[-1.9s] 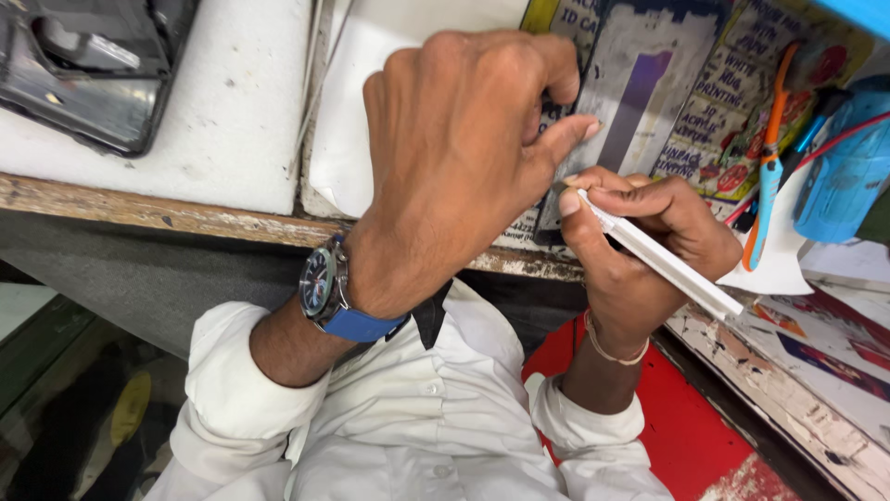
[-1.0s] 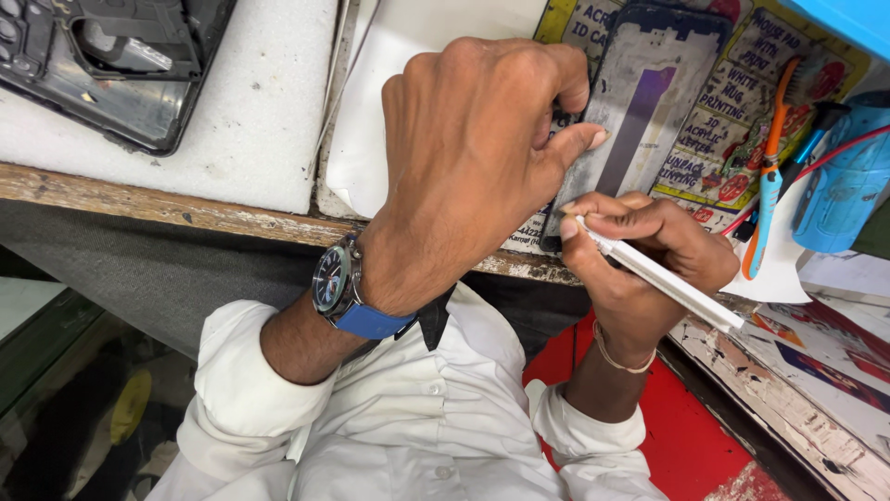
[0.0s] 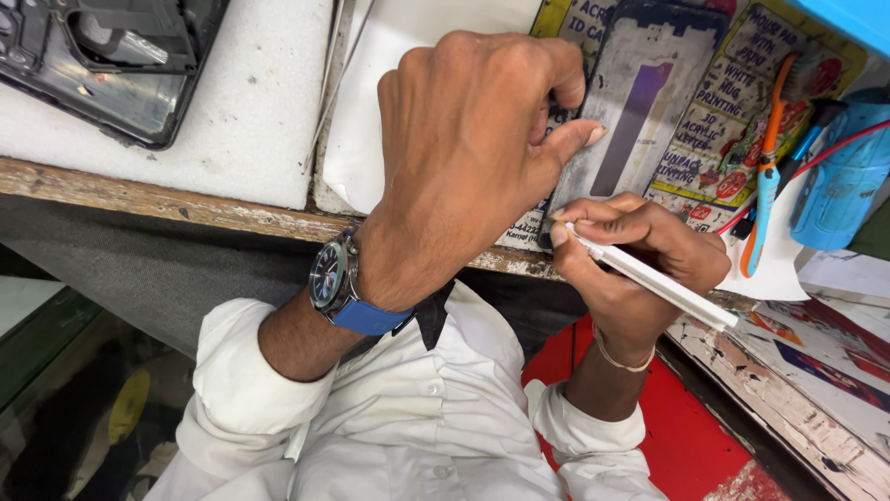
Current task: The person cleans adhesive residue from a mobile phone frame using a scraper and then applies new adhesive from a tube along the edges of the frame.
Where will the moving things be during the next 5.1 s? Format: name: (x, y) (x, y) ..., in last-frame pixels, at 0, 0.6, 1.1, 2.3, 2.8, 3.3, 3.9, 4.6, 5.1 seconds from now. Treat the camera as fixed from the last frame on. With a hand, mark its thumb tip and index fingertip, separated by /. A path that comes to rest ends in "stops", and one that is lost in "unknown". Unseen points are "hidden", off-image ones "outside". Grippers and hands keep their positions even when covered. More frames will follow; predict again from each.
white plastic scraper knife: (649, 276) (650, 273) (649, 273) (765, 242) (711, 178) (685, 186) (677, 205) (668, 221) (649, 221)
left hand: (597, 128)/(561, 104) (595, 130)/(557, 105) (596, 130)/(557, 105) (577, 126)/(572, 94) (553, 237)/(594, 96) (526, 169)/(578, 90) (541, 163)/(578, 108) (534, 184)/(573, 114) (533, 182)/(568, 115)
right hand: (560, 220)/(591, 238) (566, 213)/(597, 231) (567, 210)/(595, 230) (653, 213)/(661, 193) (591, 203)/(635, 186) (577, 205)/(614, 195) (570, 209)/(626, 200) (569, 217)/(623, 212) (564, 210)/(616, 205)

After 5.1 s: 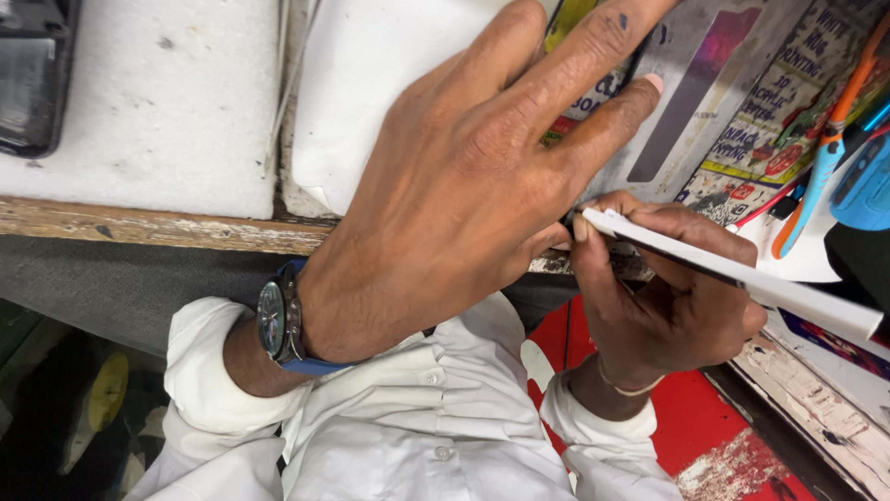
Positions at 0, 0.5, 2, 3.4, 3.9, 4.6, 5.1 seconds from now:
grey phone frame with purple strip: (684, 97) (712, 102) (711, 128) (711, 128) (711, 128) (686, 86) (682, 95)
white plastic scraper knife: (731, 270) outside (779, 186) (768, 187) stops
long metal tweezers: (292, 70) (292, 70) (292, 70) (701, 331) (796, 254) (688, 245) (693, 244)
left hand: (556, 174)/(613, 90) (559, 258)/(640, 106) (341, 153)/(243, 96) (556, 345)/(566, 325) (581, 266)/(748, 21) (589, 221)/outside (597, 216)/outside
right hand: (590, 206)/(661, 210) (831, 250)/(882, 269) (882, 234)/outside (658, 339)/(647, 283) (768, 222)/(776, 237) (647, 195)/(678, 209) (652, 196)/(683, 231)

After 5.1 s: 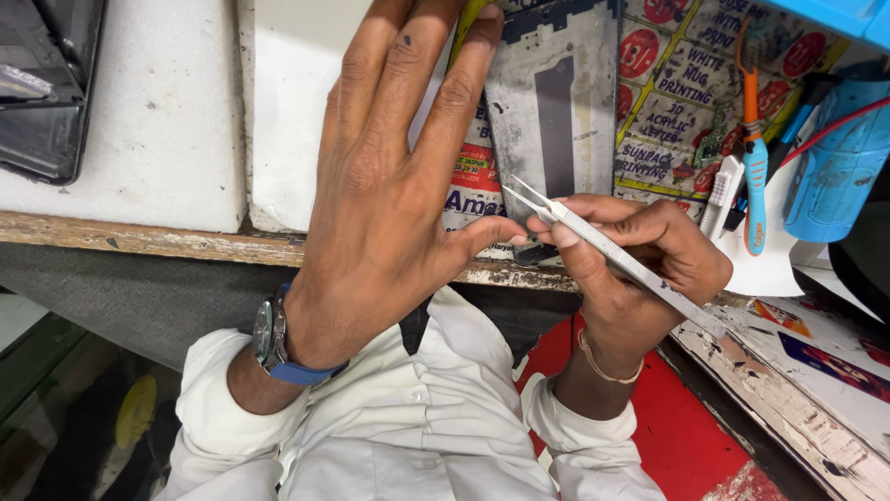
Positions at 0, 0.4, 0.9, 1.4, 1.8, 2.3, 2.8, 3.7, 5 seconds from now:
grey phone frame with purple strip: (556, 131) (553, 126) (551, 127) (563, 136) (541, 181) (420, 49) outside outside outside
long metal tweezers: (619, 259) (606, 263) (604, 264) (627, 294) (637, 346) (525, 85) (517, 81) (525, 19) (544, 57)
left hand: (522, 238)/(485, 36) (518, 232)/(481, 35) (520, 224)/(475, 31) (517, 237)/(462, 29) (501, 307)/(452, 27) (381, 191)/outside (341, 139)/outside (345, 113)/outside (365, 111)/outside
right hand: (568, 217)/(602, 246) (556, 212)/(587, 247) (552, 207)/(592, 240) (563, 221)/(599, 258) (543, 243)/(559, 268) (487, 54)/(506, 81) (461, 49)/(481, 74) outside/(502, 1) (485, 28)/(513, 50)

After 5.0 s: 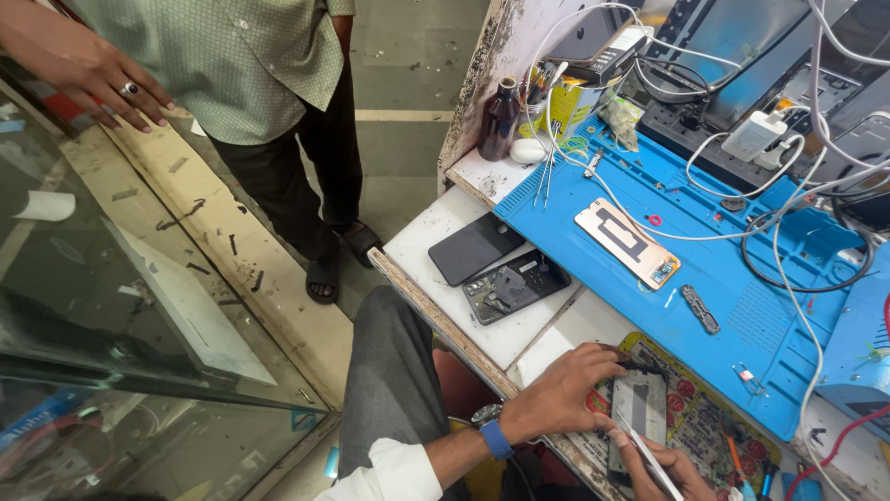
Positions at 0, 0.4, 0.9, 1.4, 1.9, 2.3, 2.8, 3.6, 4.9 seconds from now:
grey phone frame with purple strip: (638, 417) (637, 412) (660, 427) (679, 422) (677, 423) (675, 421) (672, 422) (670, 420) (672, 428)
long metal tweezers: (654, 465) (654, 463) (683, 500) (704, 496) (700, 479) (700, 471) (698, 470) (694, 461) (685, 453)
left hand: (611, 435)/(621, 374) (611, 432)/(620, 371) (635, 450)/(650, 371) (655, 457)/(672, 359) (649, 445)/(657, 363) (647, 439)/(654, 371) (644, 437)/(650, 373) (643, 435)/(650, 371) (634, 413)/(648, 370)
right hand: (629, 441)/(639, 455) (631, 440)/(641, 454) (649, 464)/(655, 463) (664, 456)/(667, 466) (663, 446)/(671, 459) (662, 434)/(669, 447) (659, 435)/(667, 447) (655, 423)/(660, 433) (648, 422)/(660, 429)

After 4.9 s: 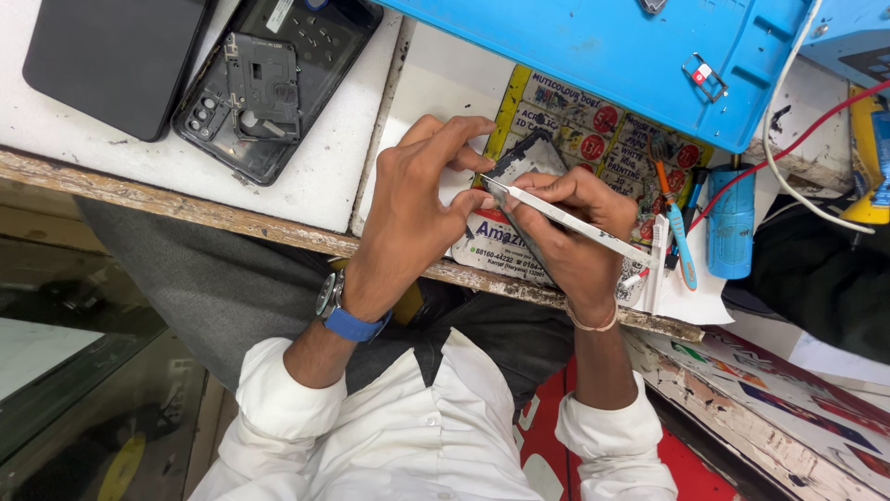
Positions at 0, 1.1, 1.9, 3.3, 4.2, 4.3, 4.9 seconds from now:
long metal tweezers: (567, 220) (569, 224) (568, 223) (565, 230) (593, 223) (596, 225) (587, 222)
left hand: (492, 198)/(493, 124) (488, 193)/(489, 130) (496, 198)/(485, 121) (489, 193)/(478, 129) (497, 186)/(493, 132) (489, 173)/(492, 123) (415, 140)/(431, 124)
right hand: (513, 197)/(531, 201) (512, 193)/(541, 200) (511, 200)/(544, 203) (514, 190)/(545, 202) (543, 188)/(575, 196) (543, 189)/(580, 195) (531, 187)/(566, 193)

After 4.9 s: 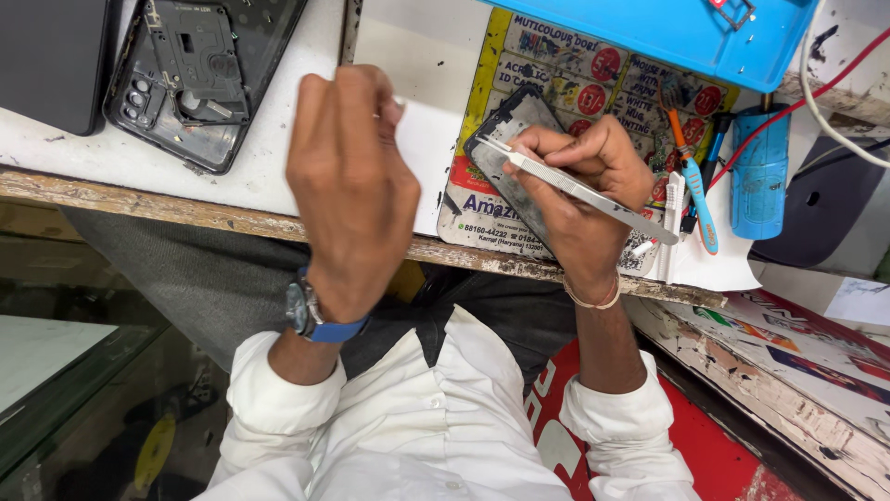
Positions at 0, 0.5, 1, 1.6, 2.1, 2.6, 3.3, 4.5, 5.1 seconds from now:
long metal tweezers: (580, 191) (561, 204) (560, 200) (557, 205) (550, 213) stops
left hand: (374, 108)/(387, 89) (378, 130)/(427, 64) (416, 169)/(437, 60) (443, 168)/(434, 72) (444, 168)/(436, 77) (444, 161)/(425, 76) (441, 156)/(421, 75) (443, 156)/(420, 93) (451, 161)/(424, 96)
right hand: (515, 154)/(554, 159) (497, 161)/(530, 168) (496, 159)/(532, 166) (498, 152)/(537, 168) (488, 163)/(525, 173) (491, 160)/(528, 171) (489, 161)/(529, 172) (486, 161)/(525, 172) (491, 152)/(528, 165)

